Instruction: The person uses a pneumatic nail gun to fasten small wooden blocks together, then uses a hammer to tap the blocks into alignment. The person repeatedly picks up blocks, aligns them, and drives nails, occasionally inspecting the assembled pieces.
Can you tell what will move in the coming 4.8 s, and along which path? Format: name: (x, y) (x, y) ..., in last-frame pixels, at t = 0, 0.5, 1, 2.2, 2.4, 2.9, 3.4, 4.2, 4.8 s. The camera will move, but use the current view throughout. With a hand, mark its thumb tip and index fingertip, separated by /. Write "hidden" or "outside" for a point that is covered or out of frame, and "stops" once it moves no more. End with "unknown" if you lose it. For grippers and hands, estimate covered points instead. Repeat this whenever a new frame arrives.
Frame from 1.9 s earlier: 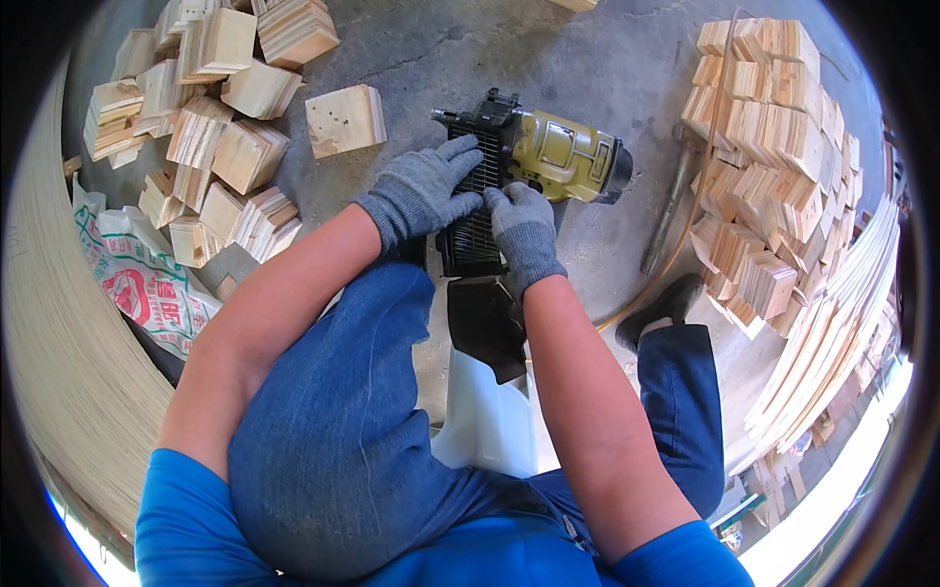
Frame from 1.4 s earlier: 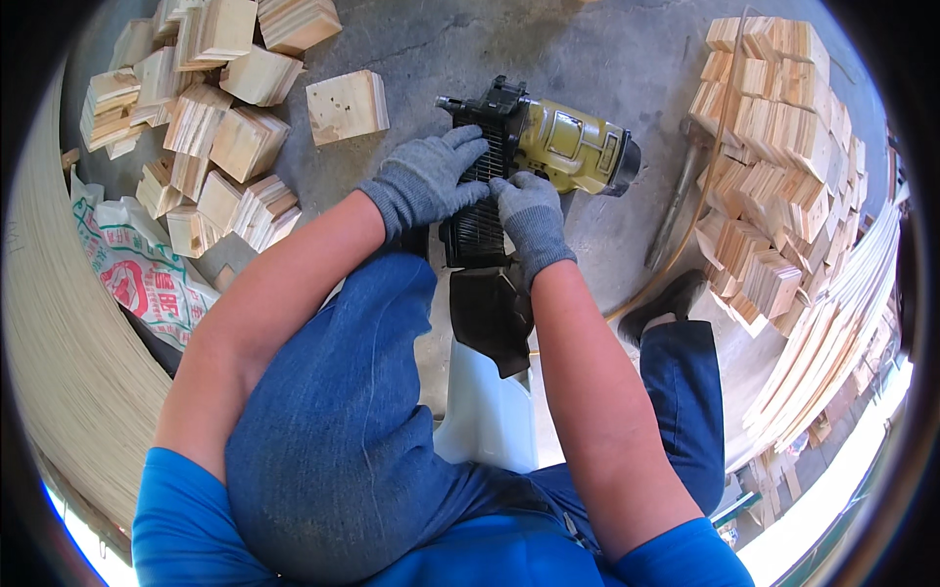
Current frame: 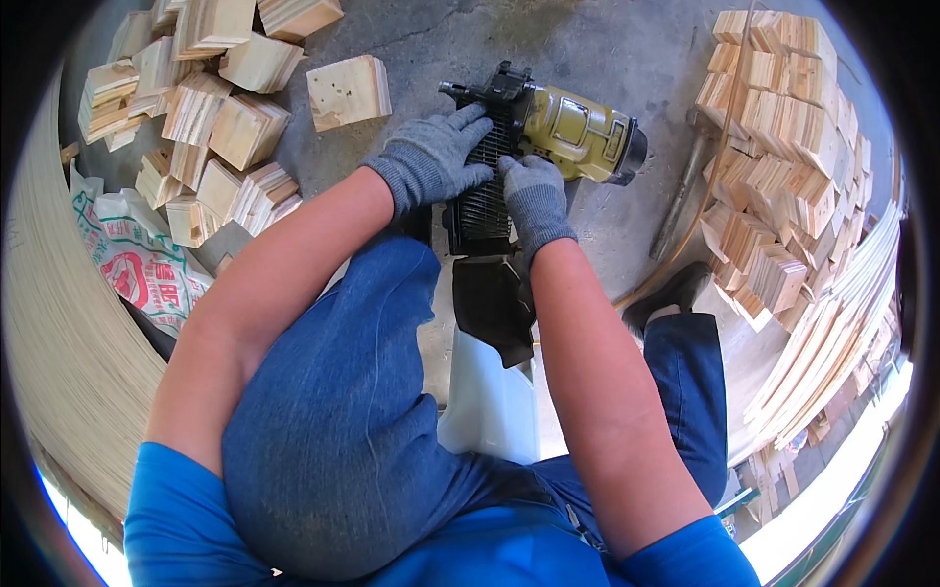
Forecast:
right hand: (507, 157)/(507, 168) (504, 155)/(511, 169) (500, 158)/(514, 164) (488, 158)/(499, 120) (489, 158)/(501, 119) (493, 165)/(513, 141) (499, 166)/(520, 163) (499, 145)/(500, 155) (501, 143)/(497, 151)

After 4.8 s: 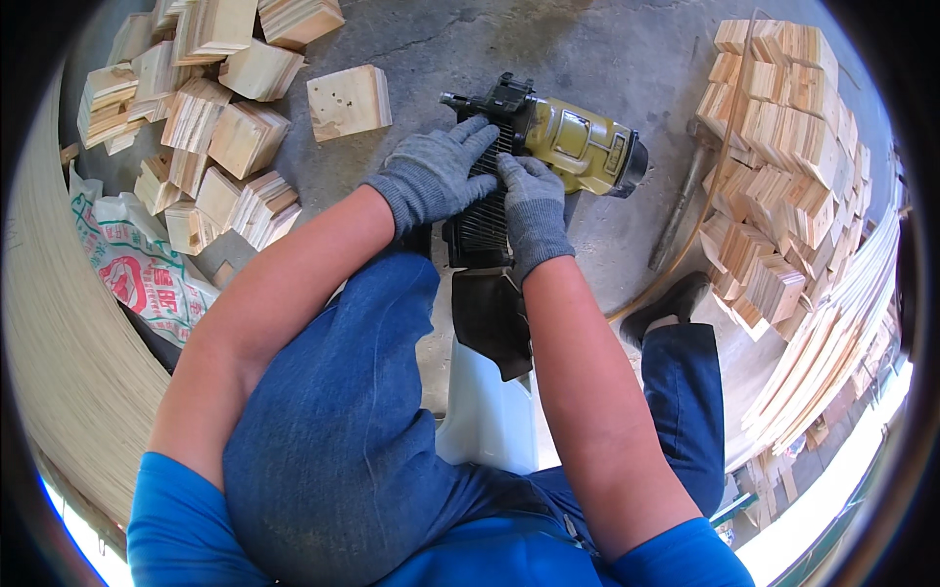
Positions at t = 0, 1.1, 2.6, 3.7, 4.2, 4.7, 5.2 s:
right hand: (500, 154)/(496, 163) (504, 168)/(500, 165) (498, 160)/(501, 171) (509, 168)/(501, 163) (504, 163)/(514, 171) (504, 174)/(511, 169) (503, 171)/(516, 162)

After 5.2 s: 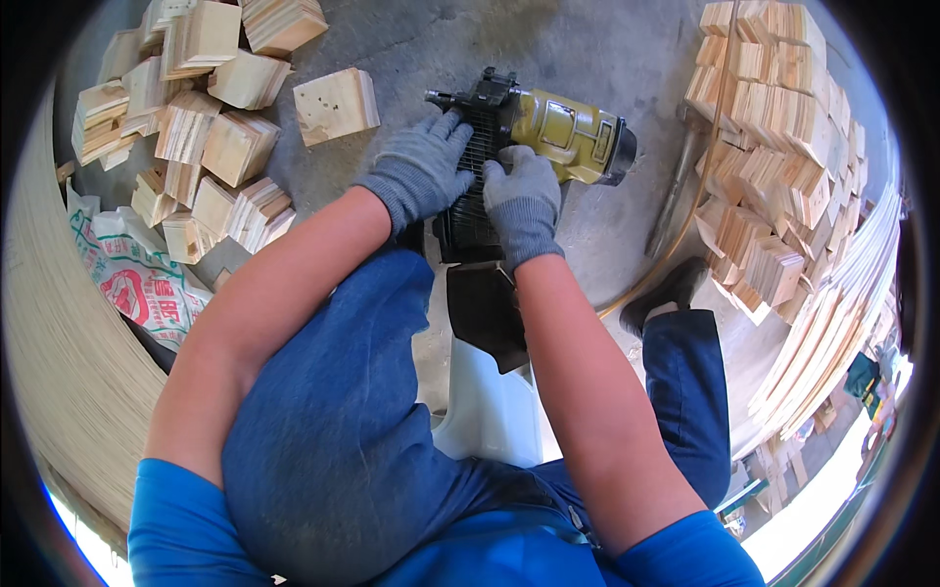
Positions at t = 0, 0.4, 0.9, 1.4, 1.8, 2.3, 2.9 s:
right hand: (491, 166)/(504, 155) (476, 155)/(495, 124) (481, 163)/(494, 125) (474, 157)/(492, 125) (473, 157)/(491, 123) (472, 163)/(492, 118) (471, 165)/(492, 126)

